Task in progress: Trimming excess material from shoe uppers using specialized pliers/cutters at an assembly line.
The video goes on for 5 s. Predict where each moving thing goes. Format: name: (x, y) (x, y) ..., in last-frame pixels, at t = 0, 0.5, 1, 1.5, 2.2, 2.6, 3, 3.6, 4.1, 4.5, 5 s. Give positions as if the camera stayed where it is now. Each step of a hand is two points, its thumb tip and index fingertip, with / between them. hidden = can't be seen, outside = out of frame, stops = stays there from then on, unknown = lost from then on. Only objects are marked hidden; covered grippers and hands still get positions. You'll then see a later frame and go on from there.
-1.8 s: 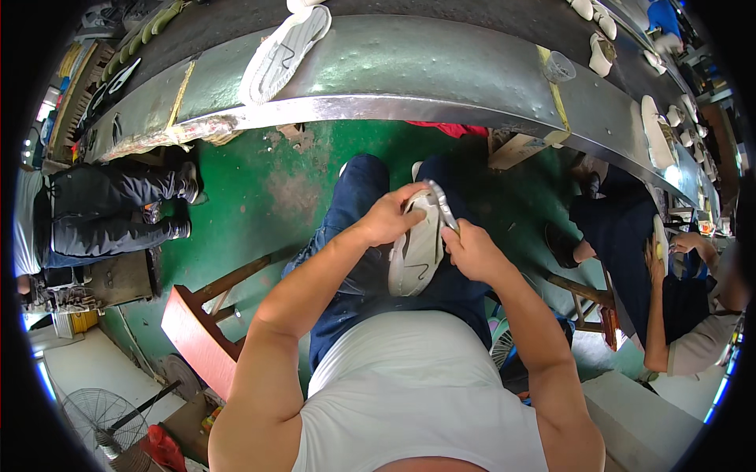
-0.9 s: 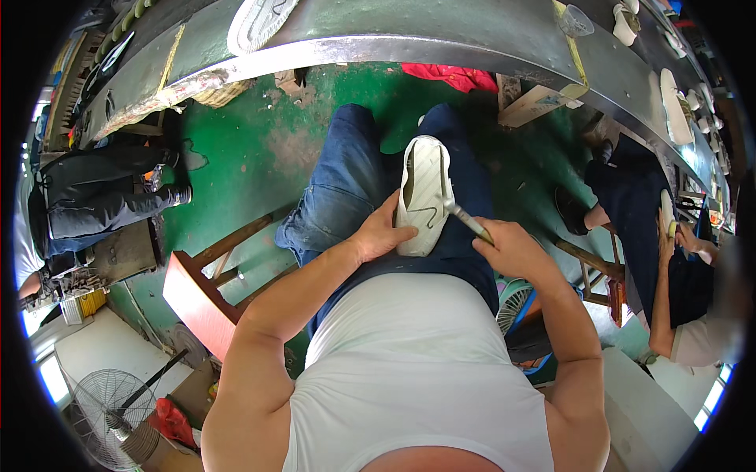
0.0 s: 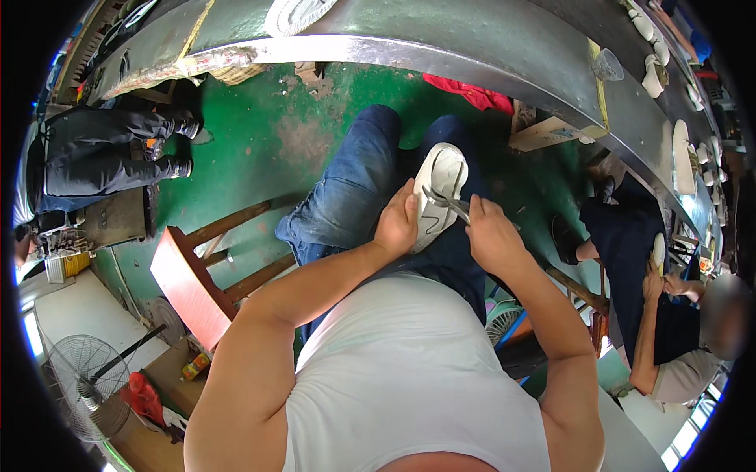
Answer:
metal lasting pliers: (450, 205) (469, 211) (464, 195) (490, 228) (462, 237) (445, 219) (449, 214) (477, 197) (472, 205) (442, 238) (447, 261)
white and olive shoe: (438, 196) (446, 193) (435, 204) (442, 190) (434, 215) (427, 217) (429, 210) stops
left hand: (410, 198)/(408, 184) (431, 214)/(445, 187) (423, 222)/(421, 185) (407, 234)/(423, 177) (416, 182)/(437, 193) (409, 196)/(422, 191) (430, 192)/(427, 177) (440, 190)/(435, 187) (442, 201)/(438, 193) (443, 201)/(443, 194) (436, 223)/(421, 185)
right hand: (469, 238)/(473, 216) (481, 235)/(488, 230) (467, 211)/(478, 215) (474, 257)/(476, 242) (473, 264)/(472, 237) (455, 243)/(468, 247) (446, 237)/(446, 245) (473, 209)/(470, 226) (470, 224)/(479, 236) (457, 255)/(463, 243) (463, 278)/(473, 275)

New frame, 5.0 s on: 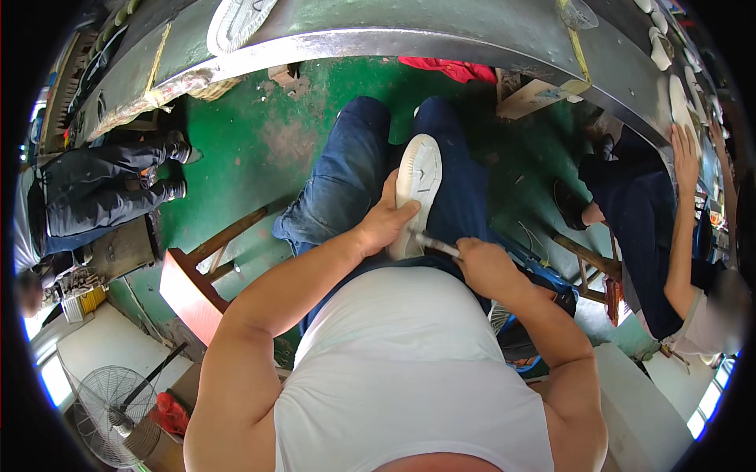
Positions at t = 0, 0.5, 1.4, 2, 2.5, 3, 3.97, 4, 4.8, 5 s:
metal lasting pliers: (437, 244) (458, 230) (457, 207) (457, 204) (438, 200) (423, 178) (461, 134) (469, 124) (461, 156) (459, 156)
white and olive shoe: (415, 195) (414, 194) outside outside stops
white and olive shoe: (241, 22) (241, 22) (241, 22) (268, 17) (394, 189) (396, 193) (408, 193) stops
left hand: (419, 206)/(401, 170) (419, 242)/(384, 186) outside outside (397, 157)/(394, 128) (392, 158)/(396, 130) (412, 158)/(415, 131) (412, 156)/(415, 130) (413, 171)/(414, 162) (408, 177)/(403, 172)
right hand: (455, 259)/(466, 255) (462, 258)/(472, 266) (465, 211)/(450, 232) (463, 208)/(451, 227) (439, 237)/(435, 224) (426, 207)/(430, 202) (462, 155)/(445, 161) (462, 147)/(445, 150) (440, 194)/(447, 182) (441, 197)/(450, 187)

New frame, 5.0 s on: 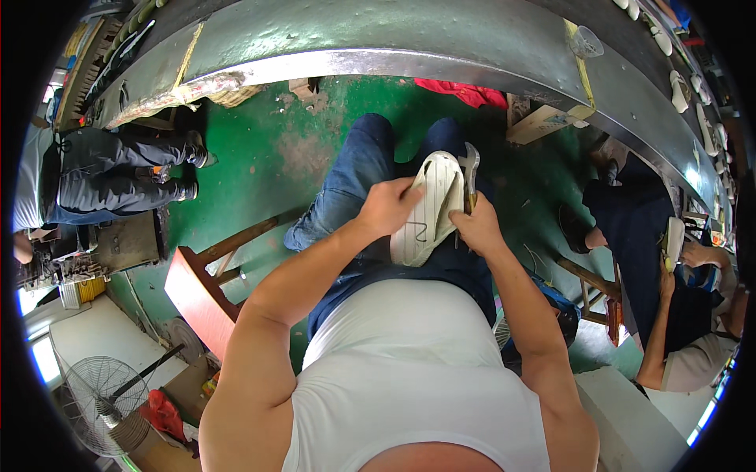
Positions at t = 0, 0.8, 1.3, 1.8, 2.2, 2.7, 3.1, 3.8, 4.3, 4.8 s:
metal lasting pliers: (471, 175) (454, 237) (433, 225) (446, 204) (467, 204) (453, 184) (429, 202) (481, 218) (459, 216) (442, 216)
white and olive shoe: (426, 209) (443, 209) (430, 207) (435, 199) (430, 201) (425, 203) (426, 201) (433, 204) (434, 212) (424, 211)
left hand: (423, 192)/(418, 187) (424, 249)/(425, 199) (394, 192)/(423, 196) (407, 193)/(410, 187) (425, 211)/(430, 179) (406, 216)/(396, 196) (415, 227)/(405, 195) (441, 142)/(443, 155) (418, 190)/(428, 183) (416, 186)/(422, 179)
right hand: (453, 214)/(461, 204) (476, 255)/(473, 226) (455, 245)/(462, 239) (464, 226)/(470, 214) (476, 227)/(487, 225) (456, 200)/(469, 206) (438, 222)/(447, 227) (478, 248)/(476, 237) (480, 239)/(480, 215) (444, 237)/(453, 237)

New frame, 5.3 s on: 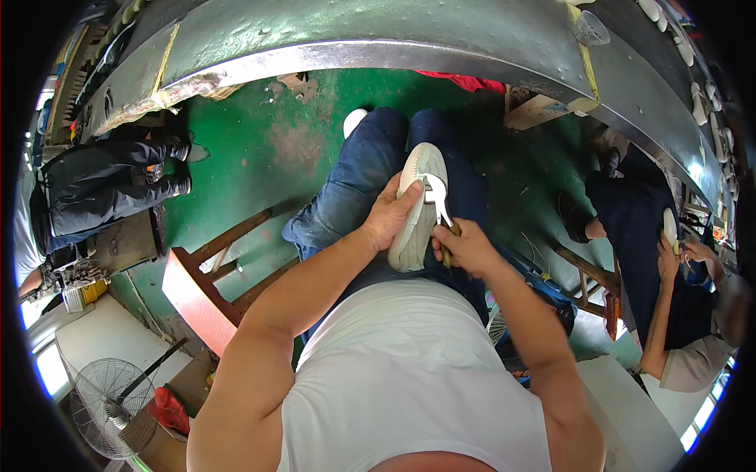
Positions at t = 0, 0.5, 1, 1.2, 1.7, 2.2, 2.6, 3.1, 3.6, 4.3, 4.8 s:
metal lasting pliers: (442, 210) (467, 179) (471, 190) (451, 231) (455, 237) (444, 259) (466, 252) (505, 175) (517, 40) (528, 67) (517, 57)
white and olive shoe: (417, 208) (422, 207) (418, 207) (418, 208) (425, 206) (426, 206) (428, 207) (396, 188) outside outside outside
left hand: (423, 182)/(422, 173) (434, 181)/(428, 178) (434, 190)/(425, 182) (439, 190)/(432, 181) (436, 205)/(423, 181) (431, 216)/(409, 176) (426, 250)/(400, 198) (373, 217)/(388, 173) outside outside outside
right hand: (434, 231)/(437, 242) (465, 195)/(465, 213) (469, 210)/(481, 222) (465, 254)/(478, 249) (463, 256)/(473, 248) (469, 275)/(474, 269) (474, 274)/(483, 272) (505, 204)/(514, 202) (530, 56)/(548, 41) (540, 78)/(560, 63) (529, 67)/(547, 51)

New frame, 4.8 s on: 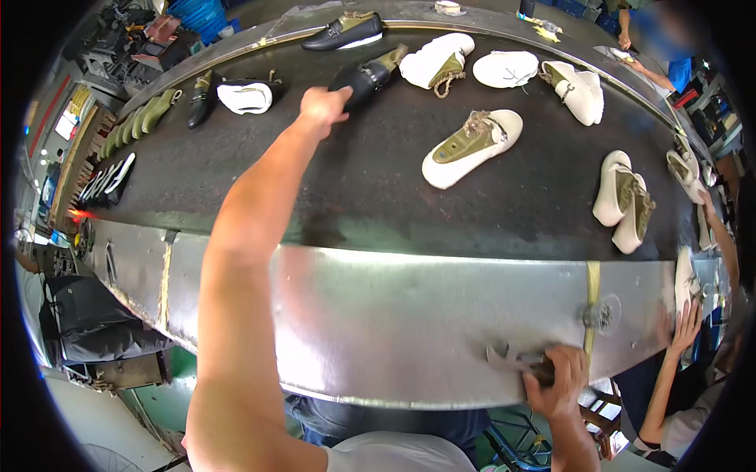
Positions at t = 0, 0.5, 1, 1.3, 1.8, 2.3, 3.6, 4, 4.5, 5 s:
metal lasting pliers: (520, 361) (513, 341) (526, 401) (477, 454) (431, 458) (433, 449) outside (454, 447) (470, 405) (462, 452)
black shoe with white bottom: (366, 78) outside outside outside outside outside outside outside (425, 464) (425, 463)
left hand: (346, 87)/(336, 95) (287, 448)/(268, 390) (449, 454)/(445, 420) (437, 434)/(436, 401) (404, 439)/(406, 410) (405, 428)/(404, 404) outside (418, 469)/(409, 441) (410, 434)/(415, 422) (414, 469)/(410, 428)
right hand: (528, 372)/(550, 354) (523, 355)/(544, 340) (523, 417)/(538, 403) outside/(469, 465) outside/(422, 467) (429, 462)/(426, 459) outside outside/(446, 447) (453, 430)/(457, 419) (463, 469)/(469, 453)

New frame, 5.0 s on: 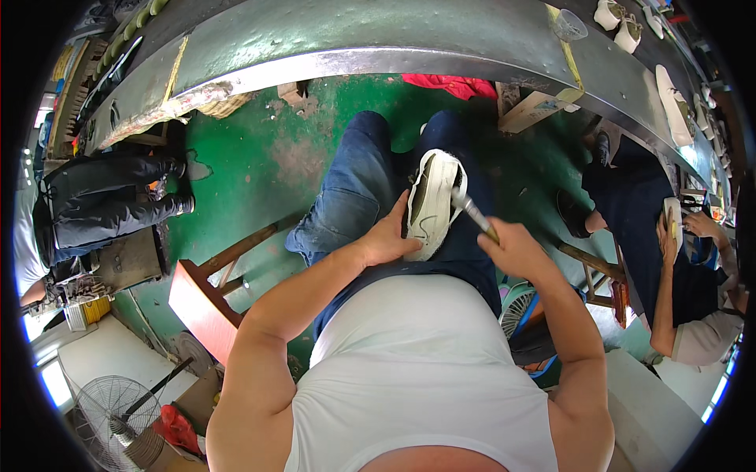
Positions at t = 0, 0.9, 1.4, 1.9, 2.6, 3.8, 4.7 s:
metal lasting pliers: (475, 215) (446, 203) (454, 202) (458, 184) (497, 217) (444, 216) (441, 212)
black shoe with white bottom: (433, 205) (435, 198) (438, 199) (444, 198) (428, 174) (435, 208) (427, 199)
left hand: (420, 245)/(412, 191) (410, 201)/(405, 183) (424, 214)/(420, 183) (429, 220)/(440, 189) (408, 199)/(397, 135) (413, 211)/(417, 205) (408, 188)/(410, 176)
right hand: (480, 239)/(483, 222) (468, 219)/(468, 197) (474, 222)/(476, 204) (466, 204)/(478, 204) (482, 246)/(481, 233) (461, 244)/(456, 233) (446, 234)/(455, 233)

